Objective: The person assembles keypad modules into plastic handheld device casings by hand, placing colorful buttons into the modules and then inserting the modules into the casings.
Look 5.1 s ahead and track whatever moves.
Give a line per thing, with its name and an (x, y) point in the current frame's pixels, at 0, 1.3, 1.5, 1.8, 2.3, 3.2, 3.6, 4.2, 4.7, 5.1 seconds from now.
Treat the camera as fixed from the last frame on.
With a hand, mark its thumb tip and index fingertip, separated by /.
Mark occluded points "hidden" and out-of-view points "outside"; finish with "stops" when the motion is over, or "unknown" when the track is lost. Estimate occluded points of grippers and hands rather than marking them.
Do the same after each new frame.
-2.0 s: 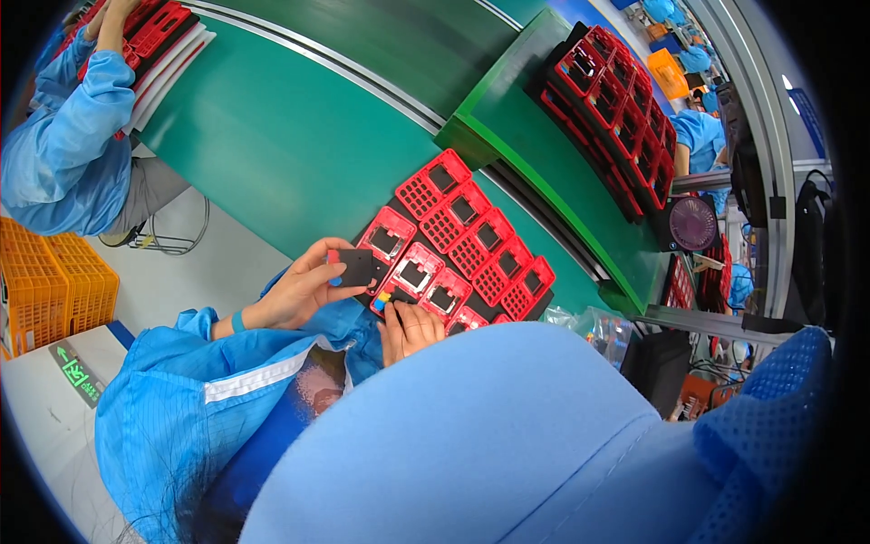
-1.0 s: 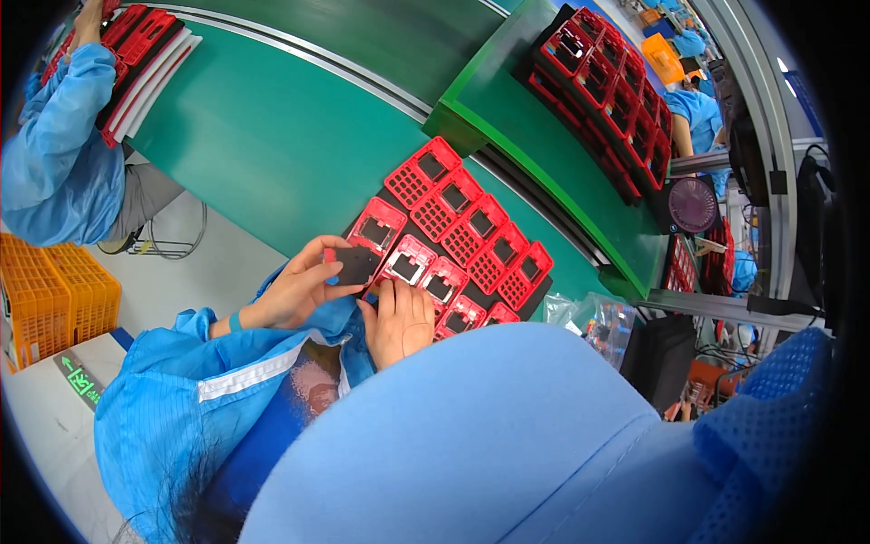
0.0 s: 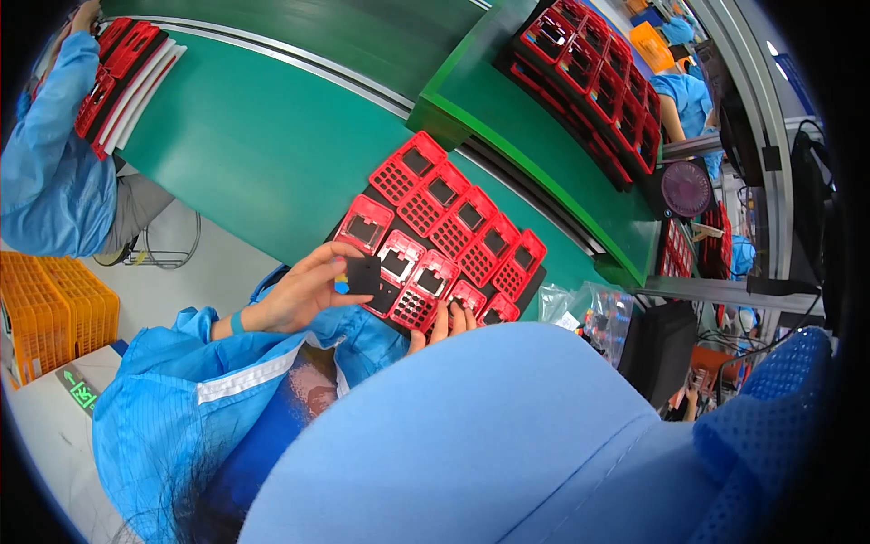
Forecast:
black keypad with colorful buttons: (450, 321) (412, 311) (411, 312) (410, 310) (402, 313) (416, 311) stops
black keypad with colorful buttons: hidden hidden hidden hidden hidden (382, 338) (435, 340) (437, 338) (434, 337) (430, 335)
black keypad stack with colorful buttons: (360, 276) (364, 283) (366, 284) (367, 284) (370, 288) (381, 299) (385, 302) stops
left hand: (343, 262)/(363, 254) (356, 281)/(367, 265) (358, 282)/(371, 269) (358, 282)/(372, 268) (360, 284)/(375, 269) (370, 293)/(384, 288) (375, 295)/(394, 283) stops
right hand: (415, 321)/(442, 302) (426, 307)/(435, 301) (424, 310)/(431, 300) (419, 318)/(424, 298) (405, 325)/(407, 302) (397, 352)/(399, 337) (429, 360)/(432, 345) (429, 354)/(439, 341) (432, 346)/(439, 338) (432, 340)/(437, 331)

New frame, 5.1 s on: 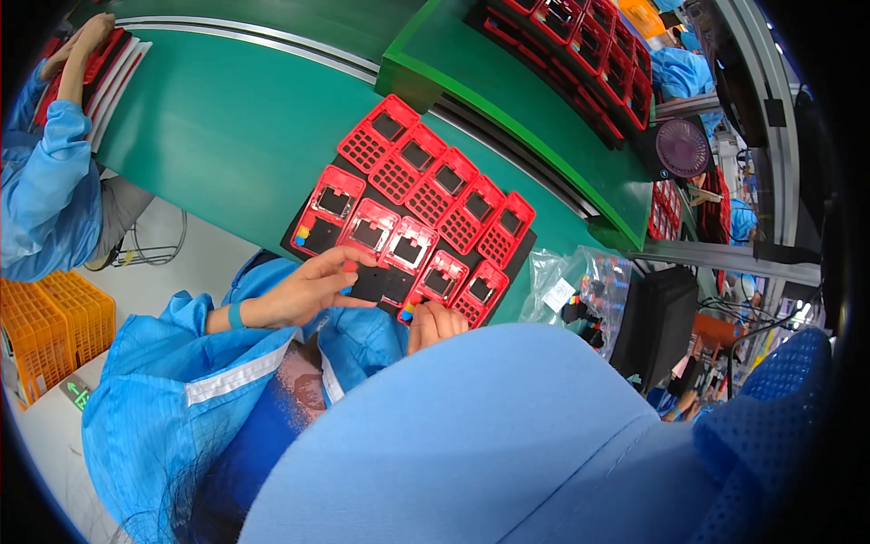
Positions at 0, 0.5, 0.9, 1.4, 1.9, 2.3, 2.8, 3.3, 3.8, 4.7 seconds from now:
black keypad with colorful buttons: hidden (383, 293) (429, 321) (464, 319) stops
black keypad stack with colorful buttons: (366, 283) (368, 288) (388, 288) (387, 290) (387, 292) (387, 292) (439, 285) (518, 243) (504, 247) hidden
left hand: (356, 275)/(374, 262) (366, 280)/(392, 273) (378, 283)/(398, 274) (378, 289)/(399, 274) (380, 289)/(401, 277) (380, 290)/(401, 277) (427, 298)/(450, 245) (457, 260)/(483, 254) (476, 263)/(498, 245) (480, 270)/(503, 249)
right hand: (418, 315)/(421, 305) (400, 306)/(417, 288) (428, 331)/(443, 327) (472, 322)/(485, 314) (465, 334)/(471, 314) (459, 321)/(468, 306) (470, 295)/(477, 275) (516, 260)/(521, 248) (499, 268)/(501, 255) (575, 315)/(586, 307)

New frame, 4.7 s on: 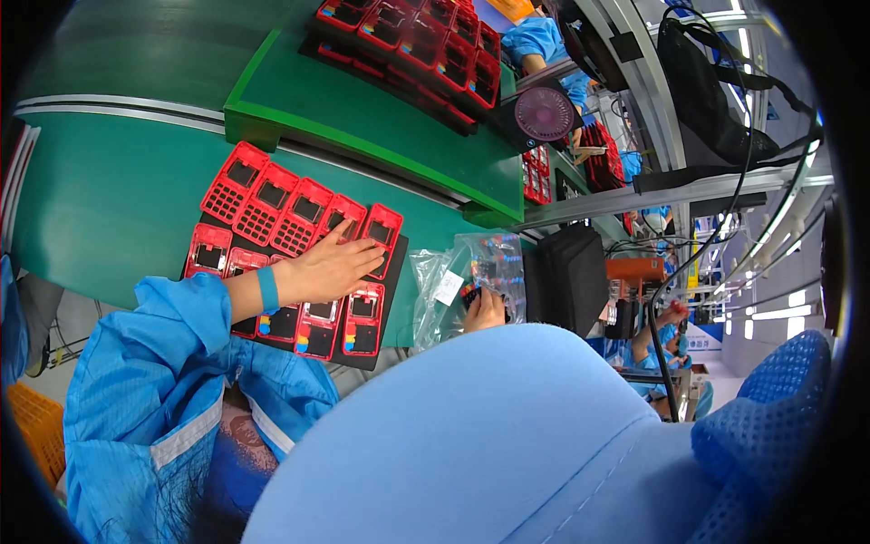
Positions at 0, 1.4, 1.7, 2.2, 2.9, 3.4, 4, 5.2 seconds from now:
black keypad with colorful buttons: hidden (324, 263) (343, 230) (335, 250) (334, 251) (328, 257) (323, 250) (323, 250)
black keypad with colorful buttons: hidden hidden hidden hidden hidden hidden (262, 279) (294, 235)
left hand: (362, 285)/(379, 259) (228, 279)/(243, 261) (221, 278)/(236, 259) (233, 281)/(245, 262) (240, 286)/(252, 266) (238, 280)/(255, 268) (240, 272)/(259, 251) (214, 257)/(230, 238)
right hand: (474, 299)/(483, 289) (318, 269)/(323, 249) (347, 249)/(346, 231) (343, 276)/(335, 253) (345, 284)/(336, 261) (342, 264)/(339, 248) (259, 287)/(263, 265) (306, 257)/(302, 244)

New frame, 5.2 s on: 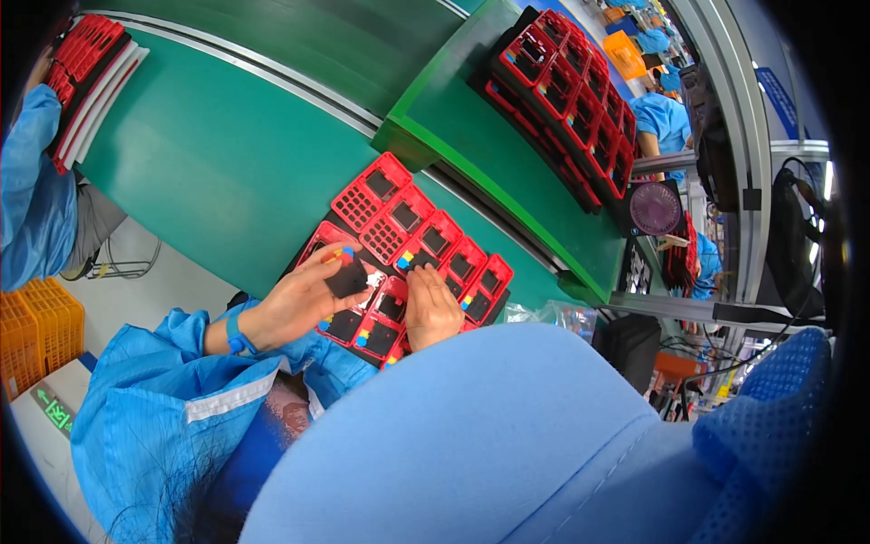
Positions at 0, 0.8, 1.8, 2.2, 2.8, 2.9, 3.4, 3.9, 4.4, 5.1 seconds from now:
black keypad with colorful buttons: hidden (388, 276) (385, 243) stops
black keypad stack with colorful buttons: (345, 273) (353, 280) (330, 248) (332, 248) (392, 200) (377, 194) (355, 205) hidden hidden hidden
left hand: (337, 261)/(357, 245) (345, 261)/(371, 246) (316, 235)/(342, 222) (319, 237)/(344, 224) (326, 225)/(344, 193) (324, 213)/(341, 186) (325, 223)/(347, 206) (340, 249)/(365, 213) (343, 246)/(364, 211) (345, 238)/(362, 210)
right hand: (420, 284)/(421, 272) (397, 278)/(403, 261) (404, 239)/(405, 225) (400, 257)/(393, 242) (383, 212)/(389, 197) (384, 207)/(389, 192) (356, 237)/(353, 211) (368, 231)/(370, 214) stops

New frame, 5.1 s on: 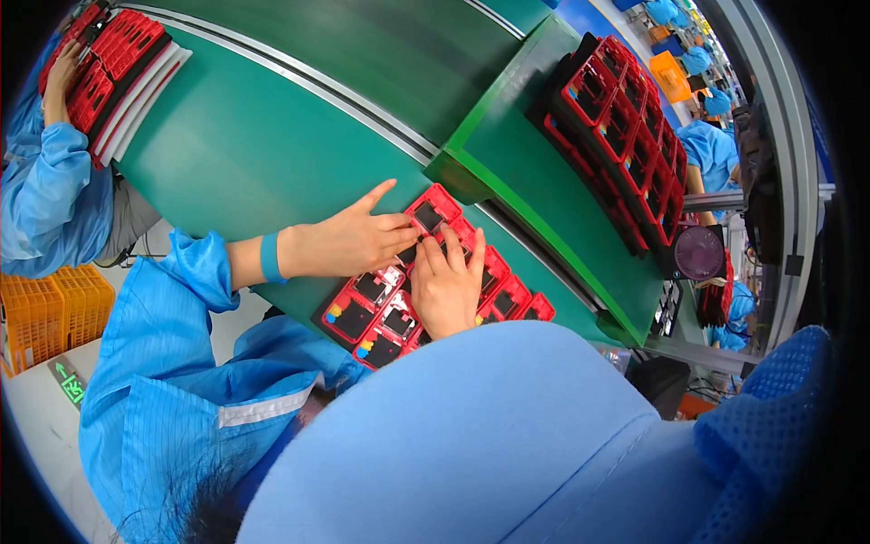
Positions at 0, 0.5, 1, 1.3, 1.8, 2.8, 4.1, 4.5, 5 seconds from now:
left hand: (391, 266)/(410, 240) (385, 276)/(411, 237) (380, 276)/(394, 254) (409, 291)/(428, 271) (401, 294)/(426, 267) (446, 325)/(471, 304) (446, 371)/(482, 341) (411, 398)/(441, 386) (409, 397)/(433, 389)
right hand: (420, 261)/(424, 244) (414, 261)/(417, 241) (448, 274)/(445, 264) (439, 295)/(440, 278) (453, 310)/(458, 296) (478, 327)/(484, 315) (488, 388)/(498, 381) (462, 399)/(468, 389) (434, 409)/(449, 392)

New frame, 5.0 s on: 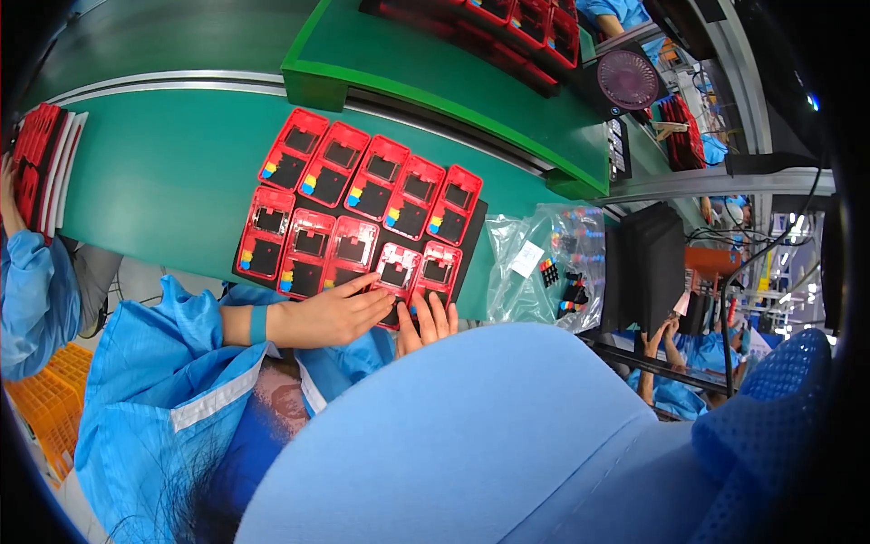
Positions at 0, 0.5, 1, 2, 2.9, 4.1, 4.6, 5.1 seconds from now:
left hand: (366, 323)/(387, 307) (369, 322)/(395, 302) (328, 312)/(348, 285) (293, 299)/(304, 277) (285, 297)/(298, 282) (243, 276)/(258, 253) (257, 270)/(264, 240) (291, 219)/(295, 178)
right hand: (398, 328)/(406, 304) (398, 317)/(408, 297) (351, 307)/(361, 281) (338, 296)/(344, 266) (317, 303)/(320, 282) (276, 275)/(272, 257) (277, 268)/(276, 250) (317, 208)/(325, 187)

